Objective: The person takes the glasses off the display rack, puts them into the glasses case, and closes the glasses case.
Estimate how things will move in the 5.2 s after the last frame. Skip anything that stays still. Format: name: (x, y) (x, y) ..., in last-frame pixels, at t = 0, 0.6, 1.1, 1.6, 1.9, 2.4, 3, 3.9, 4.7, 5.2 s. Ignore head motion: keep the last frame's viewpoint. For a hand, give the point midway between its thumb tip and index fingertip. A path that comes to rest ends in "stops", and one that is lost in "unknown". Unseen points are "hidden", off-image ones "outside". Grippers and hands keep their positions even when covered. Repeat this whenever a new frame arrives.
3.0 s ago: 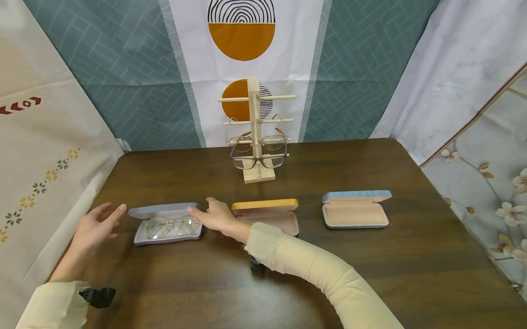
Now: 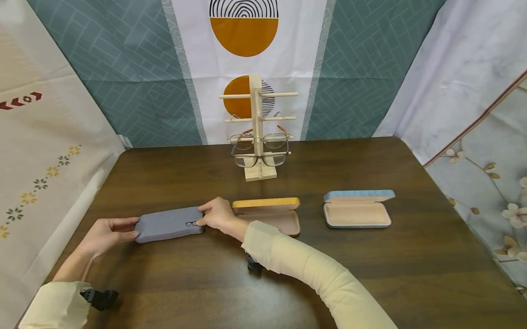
left hand: (137, 228) (137, 225) (134, 218) (144, 213) (154, 212) (164, 211) (178, 204) (190, 187) (196, 167) (200, 156)
right hand: (193, 217) (193, 217) (190, 213) (190, 211) (195, 209) (206, 206) (223, 200) (250, 180) (272, 161) (287, 149)

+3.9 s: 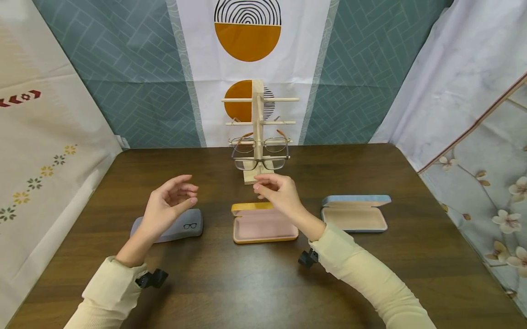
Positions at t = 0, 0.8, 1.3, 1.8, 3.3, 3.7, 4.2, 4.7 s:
left hand: (191, 188) (197, 169) (202, 158) (208, 146) (226, 131) stops
right hand: (251, 183) (274, 164) (288, 153) (294, 142) (288, 134) stops

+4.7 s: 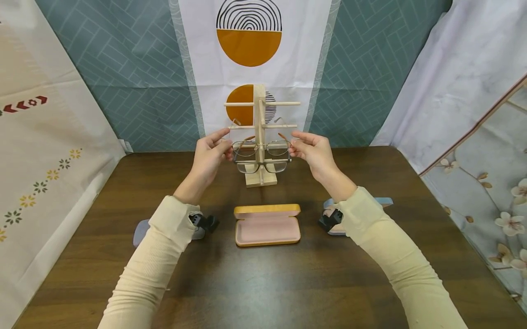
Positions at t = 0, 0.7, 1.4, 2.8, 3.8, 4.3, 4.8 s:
thin gold wire-frame glasses: (261, 149) (260, 152) (260, 156) (262, 173) (265, 188) (266, 195) (267, 199)
left hand: (229, 135) (227, 138) (226, 143) (225, 160) (227, 175) (229, 181) (231, 187)
right hand: (289, 137) (290, 140) (292, 144) (296, 161) (297, 175) (298, 182) (298, 188)

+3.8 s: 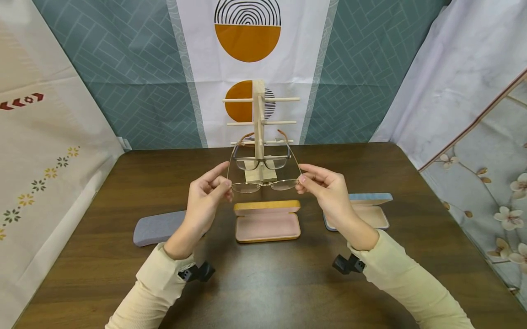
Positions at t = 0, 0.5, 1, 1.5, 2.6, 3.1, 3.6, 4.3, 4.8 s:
thin gold wire-frame glasses: (264, 185) (266, 192) (266, 197) (268, 202) (268, 209) stops
left hand: (227, 172) (229, 179) (230, 184) (232, 190) (234, 196) (236, 198) (236, 200) stops
right hand: (296, 172) (298, 179) (298, 185) (299, 190) (300, 195) stops

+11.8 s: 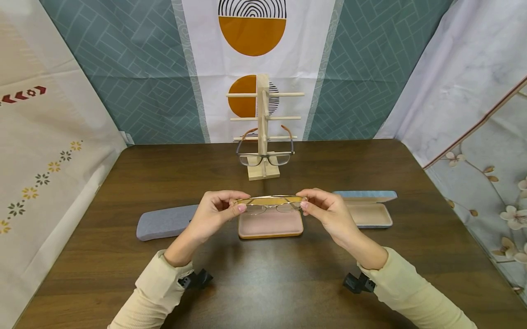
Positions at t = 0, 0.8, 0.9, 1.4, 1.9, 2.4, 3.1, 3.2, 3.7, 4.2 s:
thin gold wire-frame glasses: (269, 207) (271, 211) (271, 211) (272, 215) (271, 219) stops
left hand: (245, 203) (243, 211) (244, 212) (246, 216) (244, 220) (244, 222) (244, 221) (244, 221) (243, 219) (236, 216)
right hand: (296, 201) (295, 207) (295, 207) (294, 211) (292, 215) (291, 216) (291, 217) (291, 217) (293, 217) (301, 211)

